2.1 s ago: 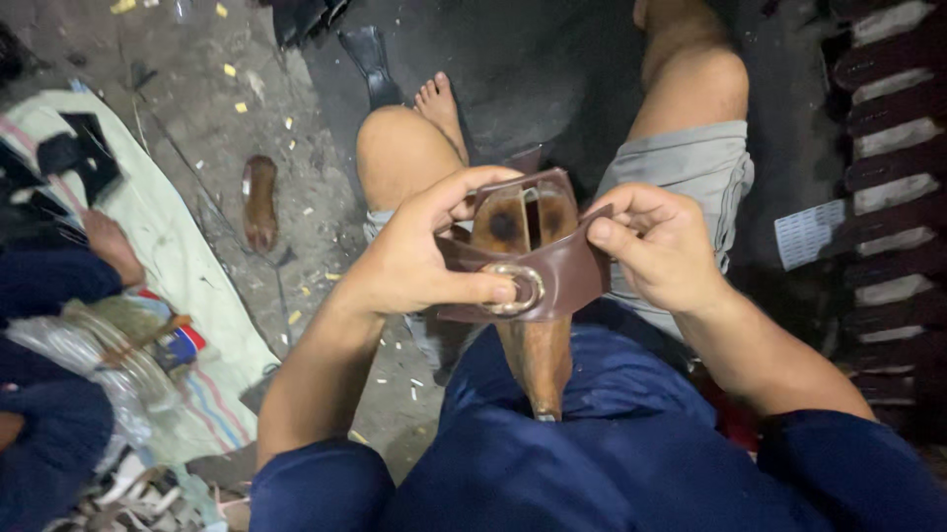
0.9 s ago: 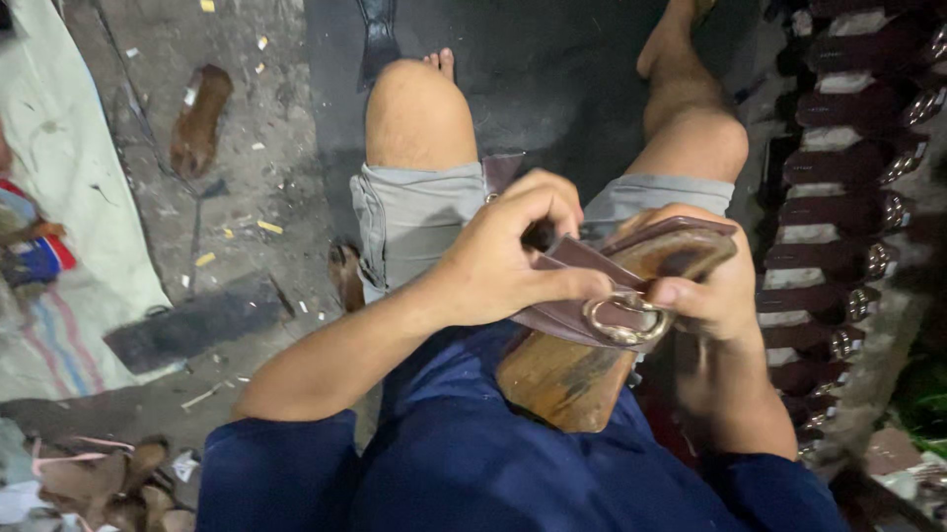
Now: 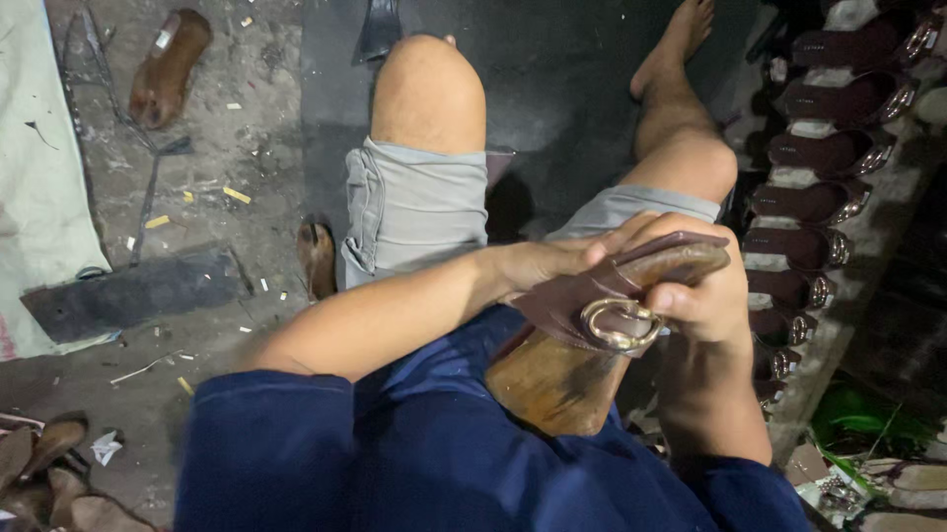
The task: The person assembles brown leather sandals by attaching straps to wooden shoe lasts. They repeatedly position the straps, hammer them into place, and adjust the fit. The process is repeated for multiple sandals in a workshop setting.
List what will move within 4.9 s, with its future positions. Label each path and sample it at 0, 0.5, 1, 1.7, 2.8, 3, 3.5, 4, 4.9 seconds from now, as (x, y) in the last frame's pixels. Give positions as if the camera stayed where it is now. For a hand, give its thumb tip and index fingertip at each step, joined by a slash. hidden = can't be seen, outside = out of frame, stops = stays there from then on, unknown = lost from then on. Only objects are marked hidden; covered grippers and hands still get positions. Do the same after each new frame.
wooden shoe last: (589, 340) (605, 324) (611, 369) (512, 255) (531, 267) (537, 267) (626, 134) (535, 155) (585, 143)
brown leather strap with gold buckle: (595, 310) (618, 285) (631, 339) (528, 214) (544, 219) (552, 215) (656, 138) (577, 190) (631, 183)
brown sandal insole: (666, 242) (675, 222) (709, 284) (560, 134) (569, 223) (575, 226) (626, 159) (534, 185) (584, 182)
cobbler's hammer: hidden hidden hidden hidden hidden hidden (740, 266) (588, 255) (798, 326)
left hand: (597, 248)/(654, 226) (560, 262)/(558, 285) (619, 334)/(644, 338) (503, 182)/(528, 181) (539, 181)/(556, 156) (563, 194)/(574, 167) (572, 175)/(527, 75) (497, 148)/(463, 81) (540, 128)/(531, 86)
right hand: (660, 301)/(629, 258) (686, 270)/(653, 245) (708, 335)/(674, 272) (592, 230)/(557, 244) (637, 235)/(604, 179) (623, 222)/(602, 182) (644, 215)/(655, 176) (593, 252)/(590, 257) (771, 340)/(804, 312)

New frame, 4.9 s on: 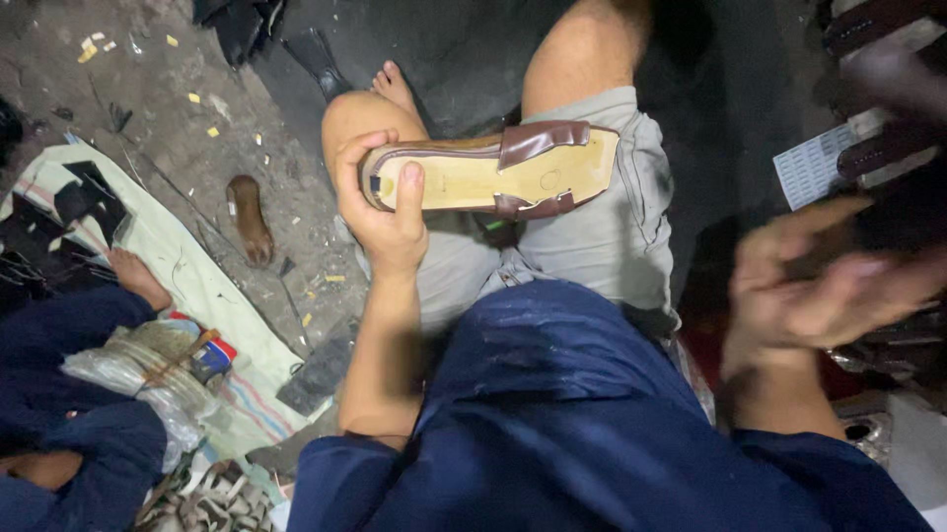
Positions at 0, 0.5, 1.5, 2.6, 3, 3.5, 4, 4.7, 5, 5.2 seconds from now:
wooden shoe last: (466, 145) (487, 147) (485, 145) (480, 182) (479, 144) (500, 184) (487, 141) (512, 157) (469, 139) (448, 155)
brown leather strap with gold buckle: (540, 145) (534, 154) (529, 153) (531, 154) (529, 144) (539, 144) (526, 151) (452, 240) (384, 229) (346, 252)
brown sandal insole: (491, 177) (492, 181) (480, 183) (487, 181) (482, 171) (492, 172) (483, 188) (315, 202) (267, 160) (231, 181)
cobbler's hammer: (880, 163) (613, 162) (690, 207) (725, 246) (639, 203) (607, 200) (697, 84) hidden hidden hidden
left hand: (412, 168)/(380, 142) (413, 167)/(386, 147) (416, 170)/(388, 150) (404, 154)/(383, 141) (403, 153)/(383, 139) (413, 155)/(389, 137) (451, 186)/(406, 148) (400, 290)/(421, 107) (265, 267)/(345, 129) (223, 280)/(308, 154)
right hand: (795, 229)/(826, 172) (659, 226)/(675, 172) (631, 258)/(652, 209) (629, 261)/(634, 214) (650, 257)/(675, 213) (605, 254)/(594, 225) (674, 158)/(688, 108) (703, 156)/(711, 83) (492, 279)/(483, 211) (469, 301)/(453, 241)

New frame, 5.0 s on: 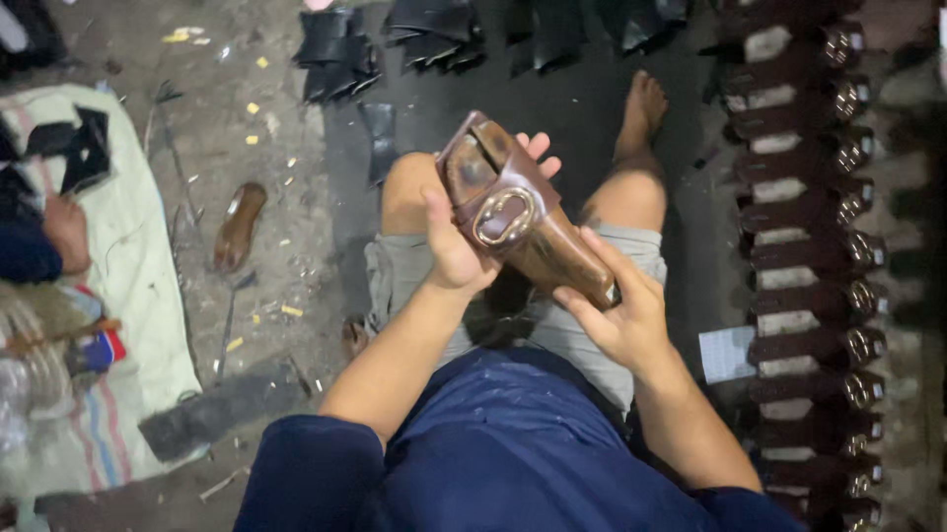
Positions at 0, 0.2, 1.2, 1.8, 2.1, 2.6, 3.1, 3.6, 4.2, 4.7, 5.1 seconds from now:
wooden shoe last: (530, 225) (508, 229) (546, 319) (546, 319) (546, 319) (546, 319) (546, 319) (531, 315) (487, 254) (510, 314) (538, 325)
brown leather strap with gold buckle: (506, 211) (466, 217) (591, 32) hidden hidden hidden hidden hidden hidden hidden hidden
brown sandal insole: (466, 130) (429, 133) (595, 107) hidden hidden hidden hidden hidden hidden hidden hidden
brown sandal insole: hidden hidden hidden hidden hidden hidden (489, 173) (387, 231) (411, 196) (501, 203) (515, 214)
left hand: (420, 192)/(512, 143) (378, 189)/(479, 146) (497, 65)/(570, 77) (559, 151)/(554, 153) (562, 136)/(561, 144) (583, 153)/(576, 161) (487, 160)/(497, 134) (316, 231)/(395, 183) (388, 245)/(462, 212) (446, 238)/(527, 251) (427, 235)/(462, 212)
right hand: (553, 290)/(583, 225) (523, 305)/(546, 243) (614, 187)/(596, 160) outside (615, 13)/(611, 28) outside (571, 246)/(561, 197) (555, 341)/(546, 303) (508, 314)/(522, 267) (540, 212)/(537, 193) (552, 218)/(549, 204)

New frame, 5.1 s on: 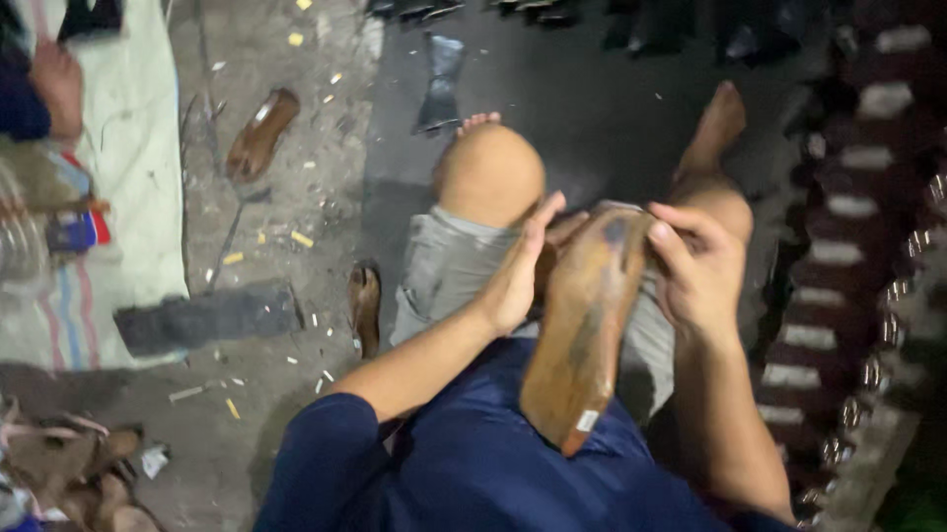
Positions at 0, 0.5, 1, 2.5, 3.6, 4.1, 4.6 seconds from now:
wooden shoe last: (586, 325) (614, 317) (578, 313) (574, 353) stops
brown sandal insole: (614, 207) (619, 200) (605, 196) (623, 244) stops
brown leather strap with gold buckle: hidden hidden (464, 37) (587, 333) stops
left hand: (515, 207)/(558, 188) (429, 153)/(423, 144) (421, 58)/(395, 38) (591, 341)/(592, 283) stops
right hand: (659, 227)/(660, 209) (667, 218)/(667, 202) (651, 222)/(649, 206) (652, 320)/(655, 312) (656, 326)/(664, 274) (641, 332)/(640, 316) (642, 334)/(645, 323)

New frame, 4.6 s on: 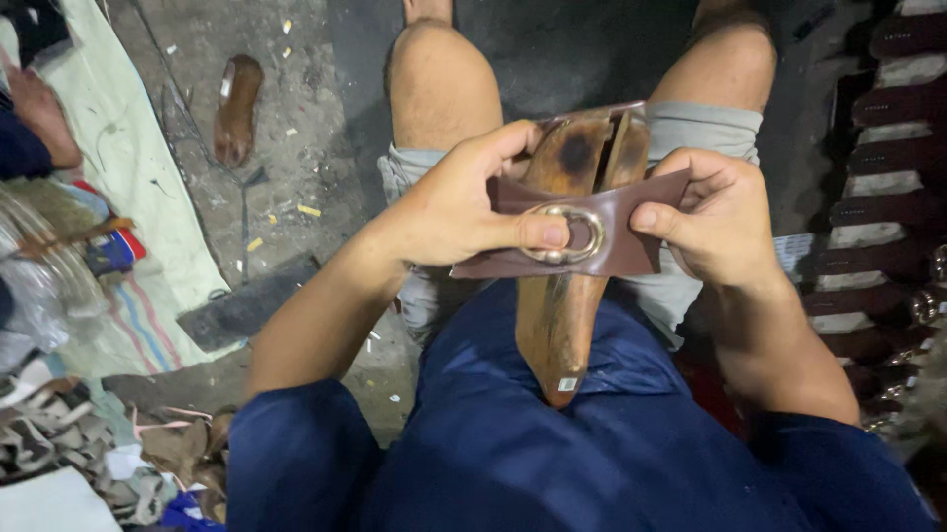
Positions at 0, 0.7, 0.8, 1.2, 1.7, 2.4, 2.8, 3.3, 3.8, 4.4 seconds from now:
wooden shoe last: (571, 254) (581, 261) (579, 262) (595, 269) (604, 311) (608, 310) (609, 325) (641, 304) (634, 330) (594, 270)
brown sandal insole: (592, 111) (617, 118) (615, 119) (628, 144) (673, 192) (671, 171) (680, 202) (719, 167) (737, 224) (655, 123)
brown leather strap with gold buckle: (570, 232) (563, 242) (564, 243) (580, 259) (607, 287) (611, 270) (612, 293) (658, 251) (679, 293) (612, 229)
left hand: (560, 240)/(565, 168) (552, 254)/(570, 156) (555, 257)/(573, 168) (583, 277)/(602, 179) (613, 290)/(578, 213) (588, 212)/(565, 217) (598, 234)/(610, 210) (596, 202)/(602, 229) (626, 289)/(620, 277) (592, 204)/(610, 162)
right hand: (642, 211)/(647, 196) (638, 189)/(627, 181) (642, 184)/(632, 174) (656, 229)/(636, 199) (664, 263)/(642, 207) (693, 222)/(653, 211) (695, 255)/(654, 222) (746, 208)/(703, 185) (779, 265)/(717, 230) (670, 175)/(627, 168)

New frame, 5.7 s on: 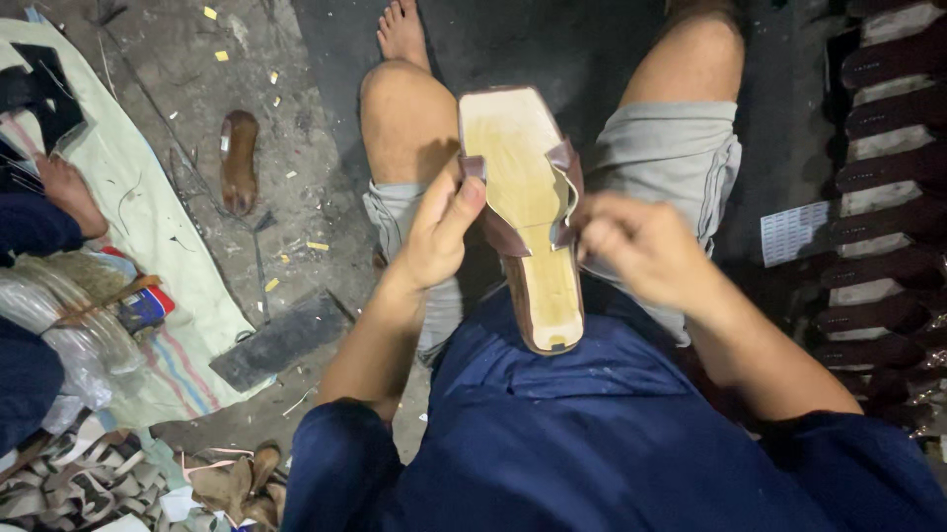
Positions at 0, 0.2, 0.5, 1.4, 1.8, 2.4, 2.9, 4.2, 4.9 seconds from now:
wooden shoe last: (515, 273) (518, 288) (511, 276) (489, 129) (509, 112) (523, 125) (502, 149) (522, 122) (525, 112)
cobbler's hammer: hidden hidden hidden (658, 176) (656, 168) (792, 95) (611, 186) (804, 148) (735, 133)
brown sandal insole: (527, 219) (540, 228) (526, 226) (507, 162) (523, 146) (536, 151) (502, 163) (535, 153) (531, 143)
brown leather strap with gold buckle: (503, 225) (514, 238) (495, 224) (541, 137) (566, 115) (579, 127) (548, 193) (583, 126) (584, 120)
left hand: (473, 186)/(496, 150) (493, 199)/(514, 165) (510, 190)/(519, 166) (425, 145)/(389, 105) (442, 132)/(403, 89) (493, 135)/(435, 87) (487, 145)/(426, 98) (485, 127)/(442, 88) (479, 123)/(438, 79)
right hand: (580, 226)/(564, 211) (597, 193)/(565, 159) (576, 202)/(569, 167) (646, 176)/(649, 172) (646, 177)/(653, 160) (721, 198)/(802, 144) (538, 209)/(528, 173) (707, 222)/(747, 172) (713, 231)/(747, 175)

